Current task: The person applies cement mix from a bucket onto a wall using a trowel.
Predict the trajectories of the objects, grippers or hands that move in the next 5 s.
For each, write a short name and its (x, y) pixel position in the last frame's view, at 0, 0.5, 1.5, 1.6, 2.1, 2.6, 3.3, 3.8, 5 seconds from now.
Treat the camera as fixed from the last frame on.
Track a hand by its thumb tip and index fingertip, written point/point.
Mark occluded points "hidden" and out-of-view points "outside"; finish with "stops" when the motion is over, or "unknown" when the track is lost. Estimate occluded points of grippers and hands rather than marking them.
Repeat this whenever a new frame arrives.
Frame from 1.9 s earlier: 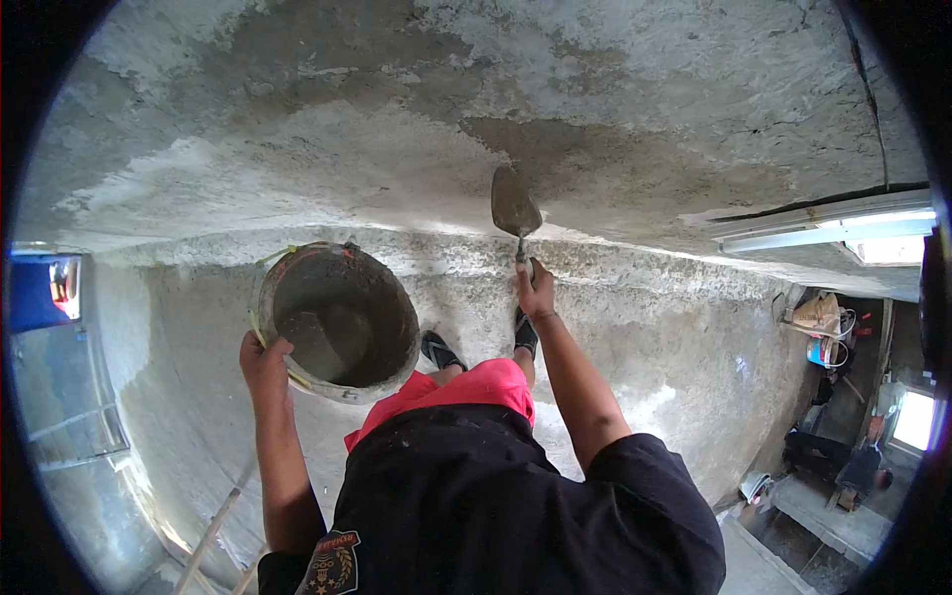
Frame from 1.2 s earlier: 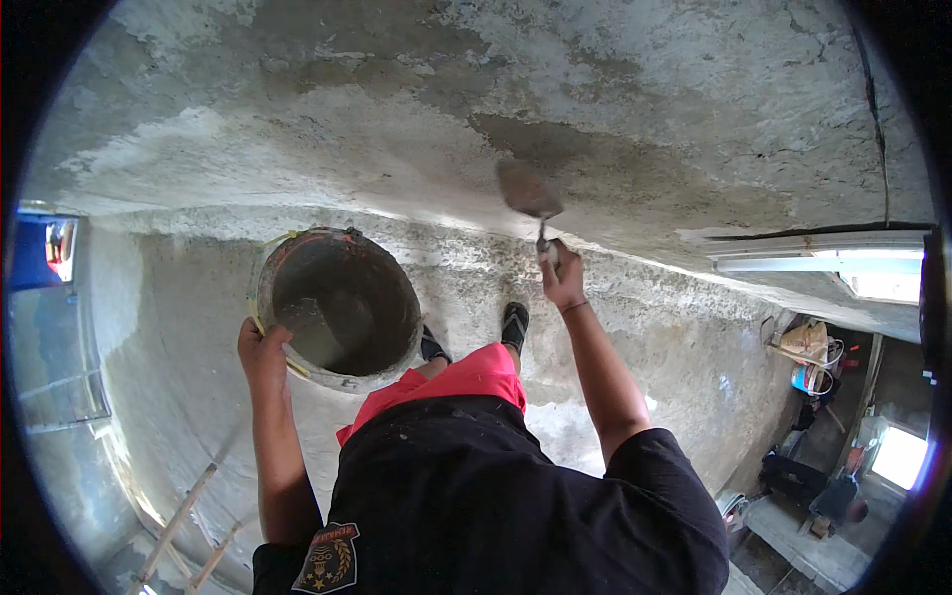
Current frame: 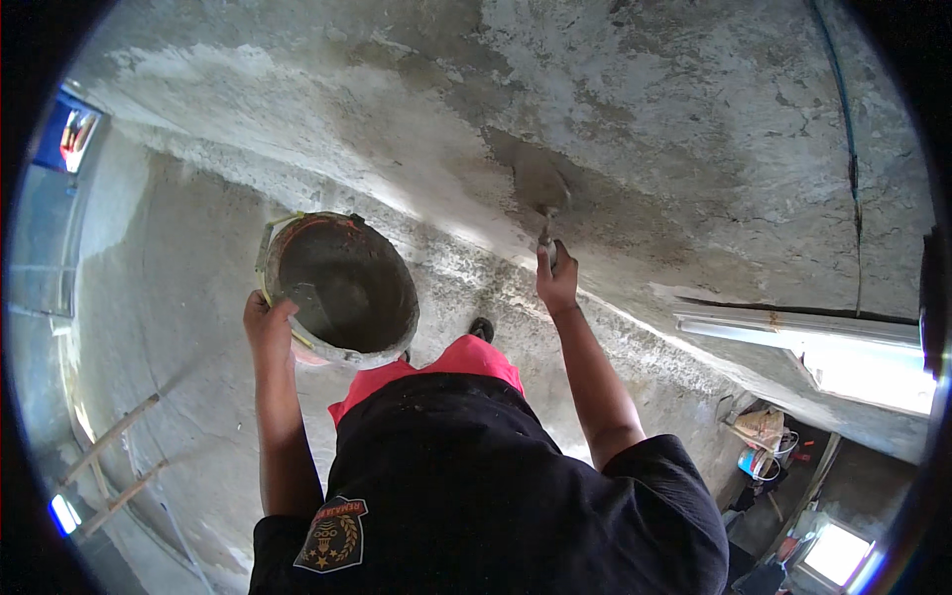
cement-coated plastic bucket: (338, 290) (338, 293) (331, 300) (329, 300) (328, 305) (315, 306) (313, 290) (315, 270) (359, 247)
pointed metal trowel: (544, 198) (557, 201) (509, 211) (540, 198) (490, 183) (495, 177) (530, 232) (520, 228) (422, 277)
left hand: (291, 305)/(283, 297) (291, 307)/(283, 297) (284, 317)/(275, 307) (280, 318)/(272, 307) (280, 325)/(270, 315) (269, 321)/(260, 311) (261, 303)/(256, 293) (264, 273)/(262, 261) (319, 237)/(314, 228)
right hand: (537, 250)/(547, 245) (545, 251)/(552, 249) (519, 258)/(529, 256) (528, 248)/(532, 246) (508, 229)/(521, 220) (498, 229)/(511, 222) (525, 274)/(535, 276) (500, 266)/(515, 263) (482, 317)/(485, 293)

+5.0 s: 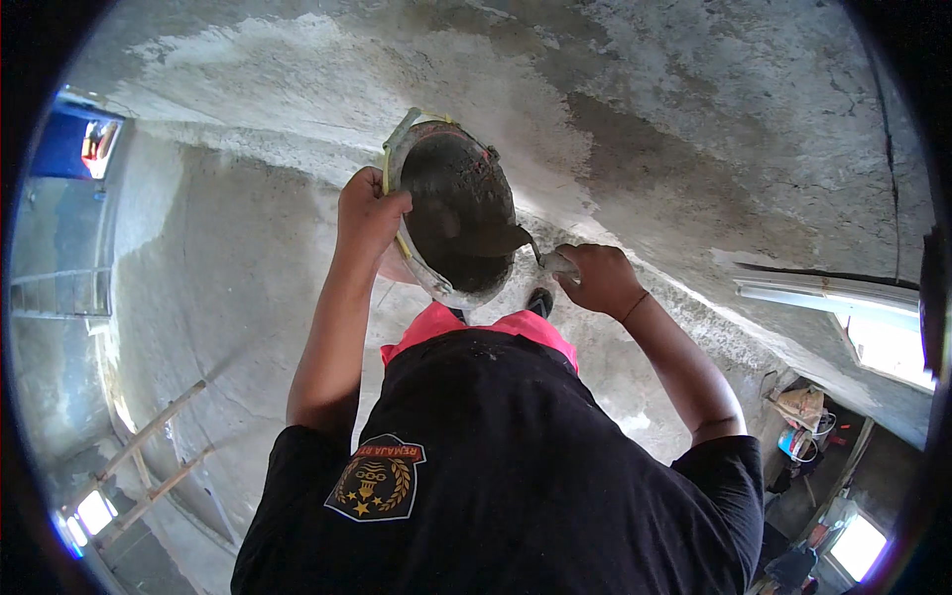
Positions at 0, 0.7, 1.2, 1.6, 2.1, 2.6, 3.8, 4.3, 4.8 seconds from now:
cement-coated plastic bucket: (445, 210) (494, 215) (485, 225) (472, 213) (457, 209) (430, 217) (416, 250) stops
pointed metal trowel: (503, 241) (543, 210) (522, 192) (590, 196) (613, 185) (618, 179) (602, 174) (600, 164) (598, 165)
left hand: (402, 200)/(395, 192) (460, 208)/(448, 195) (437, 207)/(426, 195) (426, 206)/(416, 198) (412, 205)/(405, 194) (377, 223)/(369, 213) (365, 255)/(356, 245) stops
right hand: (564, 280)/(565, 256) (595, 239)/(593, 213) (573, 225)/(578, 201) (605, 250)/(616, 234) (621, 231)/(631, 231) (628, 231)/(633, 241) (604, 227)/(618, 227) (602, 219)/(617, 218) (599, 220)/(612, 223)

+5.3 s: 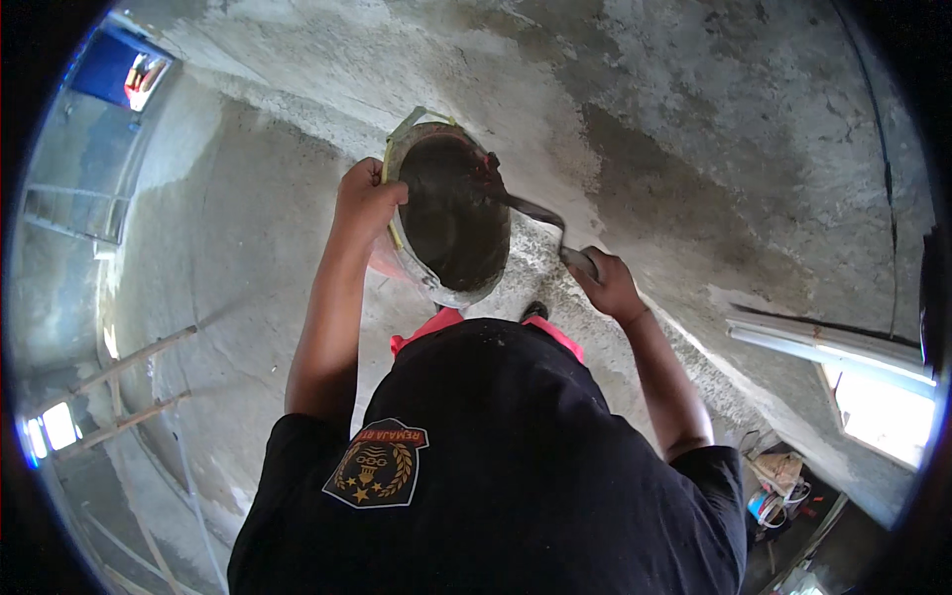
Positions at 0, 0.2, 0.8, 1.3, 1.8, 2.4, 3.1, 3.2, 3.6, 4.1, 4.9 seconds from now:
cement-coated plastic bucket: (445, 210) (455, 203) (469, 212) (471, 208) (496, 193) (509, 175) (480, 187) (473, 190) (455, 206) (447, 209) (425, 223)
pointed metal trowel: (535, 213) (491, 249) (490, 220) (532, 225) (554, 244) (578, 227) (622, 194) (623, 190) (616, 230) (634, 231) (634, 211)
left hand: (398, 194)/(396, 184) (409, 186)/(407, 175) (421, 189)/(420, 177) (431, 185)/(428, 173) (464, 171)/(455, 163) (471, 157)/(463, 148) (435, 173)/(427, 162) (429, 178)/(421, 166) (409, 194)/(401, 183) (400, 200)/(394, 189) (380, 220)/(373, 211)
right hand: (575, 265)/(585, 258) (531, 270)/(544, 255) (542, 255)/(548, 241) (565, 279)/(579, 260) (582, 291)/(597, 276) (597, 278)/(612, 264) (626, 247)/(639, 247) (626, 247)/(639, 244) (617, 274)/(628, 280) (634, 276)/(646, 281) (637, 257)/(649, 263)

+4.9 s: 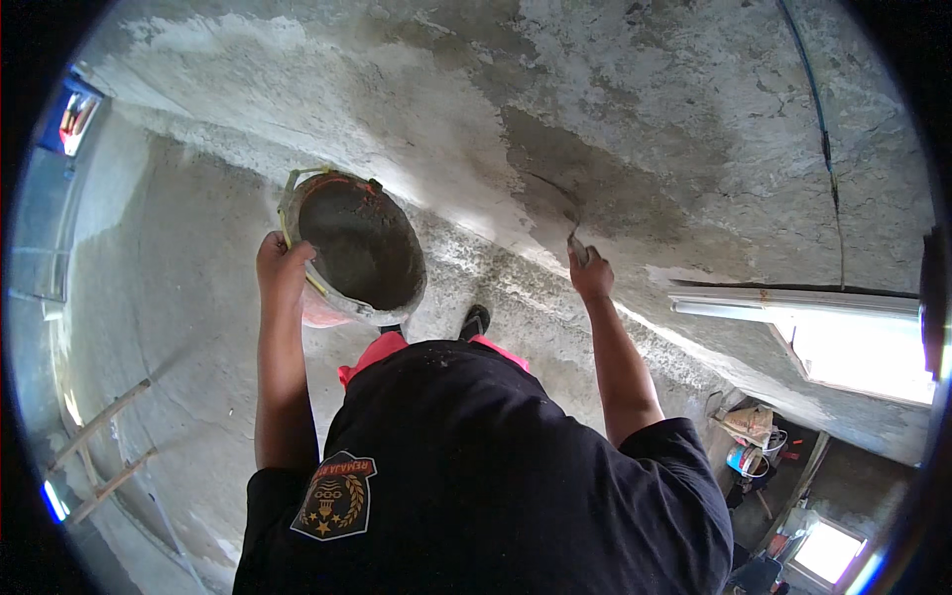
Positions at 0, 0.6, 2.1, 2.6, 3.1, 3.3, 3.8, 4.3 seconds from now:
cement-coated plastic bucket: (354, 247) (352, 246) (337, 246) (336, 245) (335, 251) (336, 256) stops
pointed metal trowel: (562, 205) (561, 221) (564, 206) (559, 207) (553, 198) (556, 201) (549, 219) (558, 228)
left hand: (309, 249)/(301, 241) (309, 248)/(301, 238) (292, 249)/(285, 241) (292, 250)/(285, 244) (287, 256)/(281, 249) (289, 259)/(281, 253) (294, 261)/(287, 254) (297, 266)/(290, 256)
right hand: (570, 250)/(583, 253) (561, 268)/(573, 276) (557, 256)/(571, 264) (552, 258)/(565, 266) (549, 246)/(562, 252) (544, 243)/(557, 252) (533, 264)/(546, 272) (544, 271)/(553, 281)

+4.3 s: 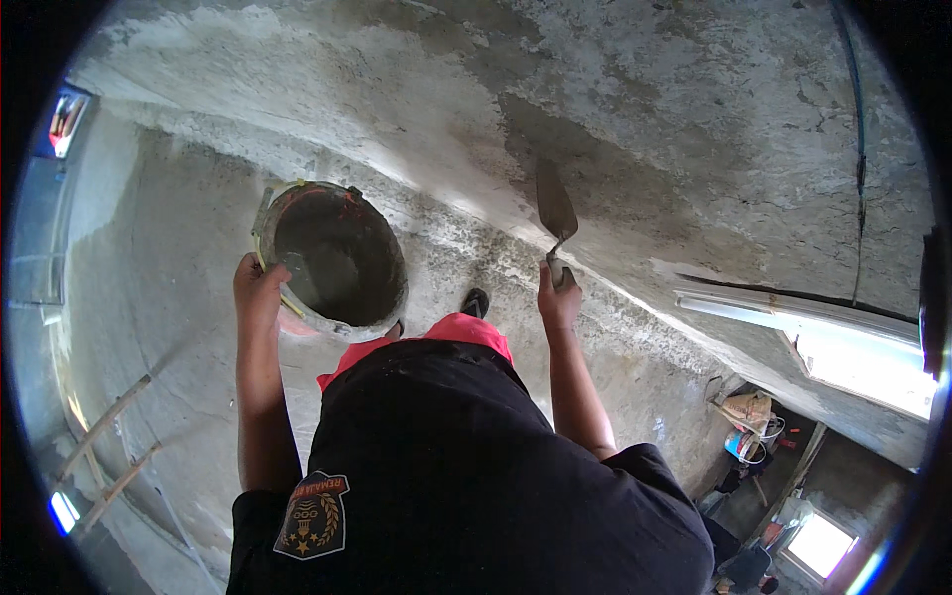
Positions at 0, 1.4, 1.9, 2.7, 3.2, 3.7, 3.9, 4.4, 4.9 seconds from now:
cement-coated plastic bucket: (330, 260) (328, 231) (331, 225) (344, 244) (356, 232) (370, 232) (378, 236) (374, 225) (380, 213)
pointed metal trowel: (559, 217) (568, 228) (561, 222) (574, 206) (444, 223) (401, 230) (407, 222) (406, 233) (445, 245)
left hand: (284, 271)/(276, 261) (280, 230)/(280, 218) (280, 221)/(281, 209) (299, 237)/(301, 223) (309, 226)/(306, 211) (321, 219)/(318, 202) (328, 218)/(325, 204) (323, 210)/(318, 195) (337, 188)/(332, 178)
right hand: (545, 263)/(554, 272) (541, 265)/(550, 278) (530, 264)/(545, 273) (565, 256)/(583, 264) (488, 283)/(500, 263) (457, 264)/(461, 241) (462, 262)/(468, 244) (465, 262)/(466, 240) (498, 289)/(507, 262)

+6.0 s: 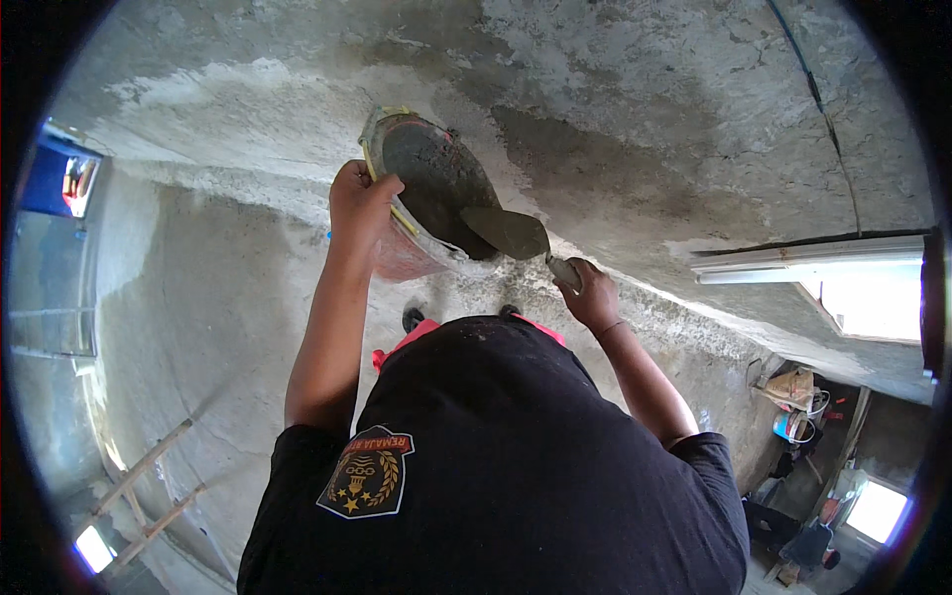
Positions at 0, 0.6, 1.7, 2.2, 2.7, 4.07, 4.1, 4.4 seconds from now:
cement-coated plastic bucket: (428, 196) (429, 198) (371, 252) (356, 262) (360, 264) (345, 282) stops
pointed metal trowel: (522, 238) (535, 215) (557, 174) (569, 175) (578, 184) (550, 194) (545, 189) (556, 190)
left hand: (396, 180)/(385, 173) (390, 186)/(381, 182) (327, 254)/(320, 252) (313, 267)/(306, 261) (318, 269)/(312, 264) (301, 291)/(294, 284) stops
right hand: (559, 283)/(570, 263) (566, 261)/(577, 243) (580, 223)/(595, 229) (587, 224)/(602, 233) (594, 231)/(608, 242) (568, 240)/(585, 231) (565, 239)/(582, 230) (572, 231)/(591, 225)

